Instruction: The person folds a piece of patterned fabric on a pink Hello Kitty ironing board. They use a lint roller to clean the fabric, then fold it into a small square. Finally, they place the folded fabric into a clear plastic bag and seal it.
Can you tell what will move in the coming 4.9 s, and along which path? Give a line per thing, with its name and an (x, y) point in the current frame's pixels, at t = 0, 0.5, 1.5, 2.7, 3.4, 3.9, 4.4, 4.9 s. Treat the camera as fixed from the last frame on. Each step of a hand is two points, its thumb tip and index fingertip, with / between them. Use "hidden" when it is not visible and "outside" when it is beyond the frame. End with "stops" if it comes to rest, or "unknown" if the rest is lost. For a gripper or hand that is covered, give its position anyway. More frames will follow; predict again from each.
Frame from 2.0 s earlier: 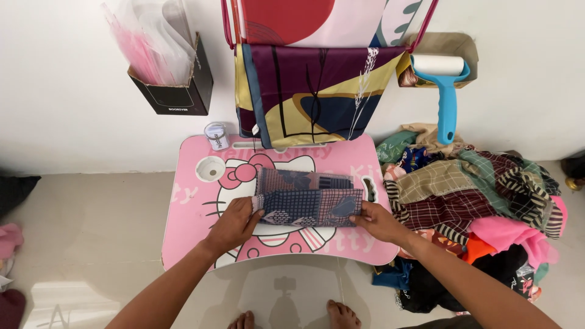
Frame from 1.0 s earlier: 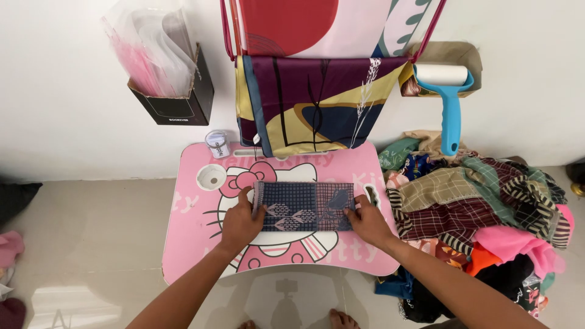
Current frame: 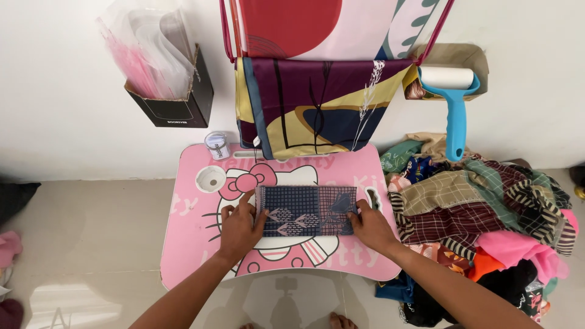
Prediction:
blue lint roller: (453, 96) (453, 96) (453, 96) (453, 96) (453, 96) (453, 96) (444, 104) (415, 183)
left hand: (265, 211)/(253, 192) (264, 200)/(258, 184) (277, 206)/(279, 191) (291, 242)/(274, 251) (282, 249)/(287, 235) (293, 270)/(295, 254) (280, 271)/(290, 264) (275, 294)/(288, 279)
right hand: (351, 216)/(355, 210) (352, 212)/(358, 212) (340, 207)/(338, 196) (311, 228)/(315, 201) (292, 265)/(306, 224) (324, 284)/(325, 237) (442, 139)/(493, 113) (438, 224)/(443, 192)

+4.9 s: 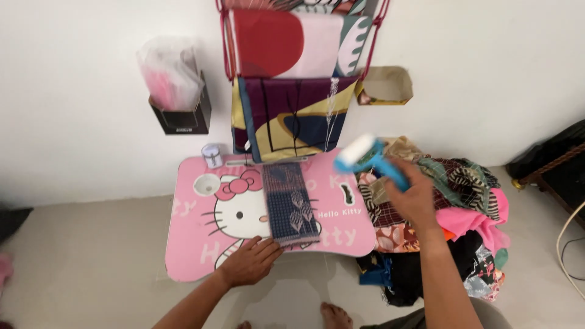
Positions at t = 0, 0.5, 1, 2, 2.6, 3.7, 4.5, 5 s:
blue lint roller: (373, 162) (306, 219) (278, 214) (296, 184) (270, 172) (280, 174) (282, 167) (265, 183)
left hand: (272, 264)/(282, 250) (283, 283)/(294, 273) (283, 268)/(294, 247) (282, 276)/(297, 253) (280, 277)/(297, 251) (280, 280)/(298, 254) (282, 274)/(297, 253) (283, 273)/(297, 253)
right hand: (389, 182)/(389, 159) (318, 224)/(309, 214) (290, 221)/(281, 208) (308, 192)/(301, 180) (280, 177)/(274, 166) (284, 184)/(283, 175) (292, 173)/(289, 163) (277, 189)/(272, 180)

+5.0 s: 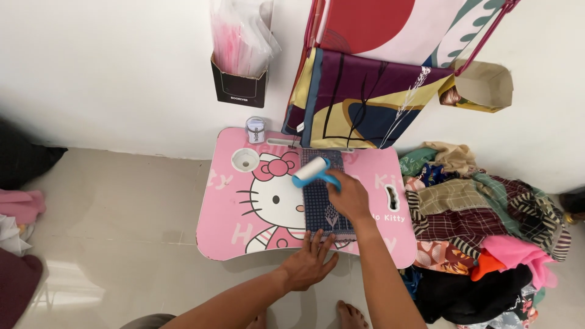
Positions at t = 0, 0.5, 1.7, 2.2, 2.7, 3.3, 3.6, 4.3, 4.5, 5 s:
blue and pink checked fabric: (323, 196) (323, 196) (323, 196) (323, 196) (323, 196) (323, 196) (318, 219) (320, 224) (320, 223) (338, 202)
blue lint roller: (319, 175) (341, 209) (515, 104) (503, 100) (494, 105) stops
left hand: (317, 271)/(337, 254) (338, 308)/(350, 296) (313, 235)/(320, 215) (314, 226)/(323, 216) (329, 237)/(327, 213) (304, 244)/(320, 223) (306, 249)/(321, 239) (297, 248)/(317, 232) (298, 243)/(313, 231) (327, 207)/(324, 216)
right hand: (331, 184)/(326, 173) (352, 222)/(348, 208) (510, 122)/(519, 109) (505, 106)/(506, 100) (463, 50)/outside (368, 184)/(383, 166) (349, 290)/(328, 232) (351, 255)/(327, 241) (343, 257)/(332, 234) (363, 196)/(366, 211)

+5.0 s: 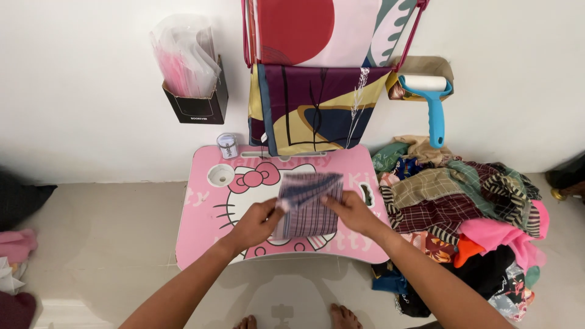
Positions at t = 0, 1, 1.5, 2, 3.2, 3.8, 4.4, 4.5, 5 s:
blue and pink checked fabric: (308, 206) (299, 215) (302, 216) (301, 213) (303, 208) (304, 206) (298, 204) stops
left hand: (285, 211)/(283, 220) (292, 224)/(299, 201) (292, 221)/(296, 193) (275, 232)/(297, 200) (290, 230)/(278, 230) (286, 228)/(276, 230) (282, 224)/(274, 229) (282, 222)/(274, 228) (278, 213)/(274, 220)
right hand: (319, 196)/(324, 210) (310, 251)/(285, 239) (308, 259)/(283, 257) (304, 221)/(287, 216) (309, 192)/(302, 190) (307, 209)/(307, 203) (300, 206)/(307, 204) (302, 203)/(309, 203) (301, 199)/(307, 196)

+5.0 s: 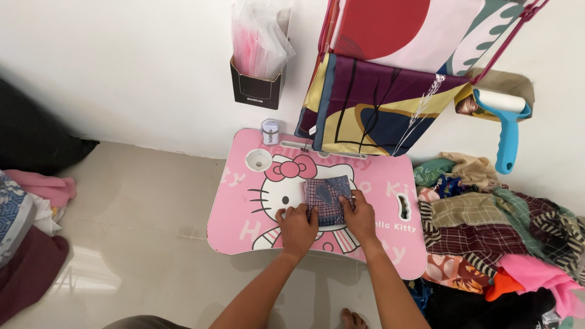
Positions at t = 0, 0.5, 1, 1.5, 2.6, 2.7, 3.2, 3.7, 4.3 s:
left hand: (315, 209)/(310, 215) (314, 208)/(308, 209) (314, 212)/(305, 203) (320, 207)/(298, 190) (306, 194)/(289, 175) (306, 192)/(294, 172) (305, 192)/(300, 183) (308, 199)/(300, 200) (305, 198)/(299, 202)
right hand: (340, 199)/(346, 197) (343, 193)/(351, 198) (338, 190)/(349, 196) (335, 193)/(347, 191) (337, 192)/(347, 191) (338, 190)/(348, 190) (313, 223)/(344, 202) (325, 225)/(328, 194) (306, 217)/(320, 188)

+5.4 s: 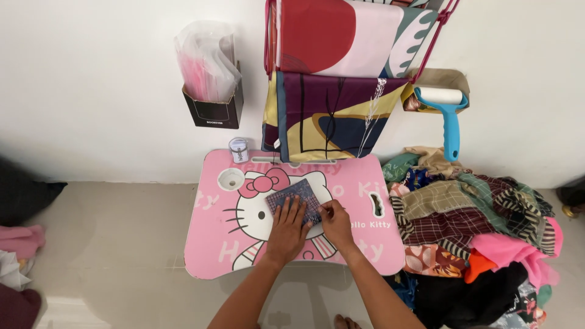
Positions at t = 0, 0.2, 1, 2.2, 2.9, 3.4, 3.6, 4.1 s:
blue lint roller: (447, 110) (447, 110) (447, 110) (334, 211) (281, 200) (315, 231) (314, 215) (310, 193)
left hand: (312, 223)/(305, 203) (310, 220)/(304, 201) (310, 228)/(309, 205) (323, 274)/(316, 240) (316, 280)/(307, 250) (319, 281)/(312, 241) stops
right hand: (319, 209)/(321, 208) (320, 214)/(325, 212) (329, 228)/(332, 207) (339, 243)/(342, 214) (280, 223)/(280, 202) (315, 256)/(318, 234) (314, 237)/(315, 217) (310, 212)/(312, 194)

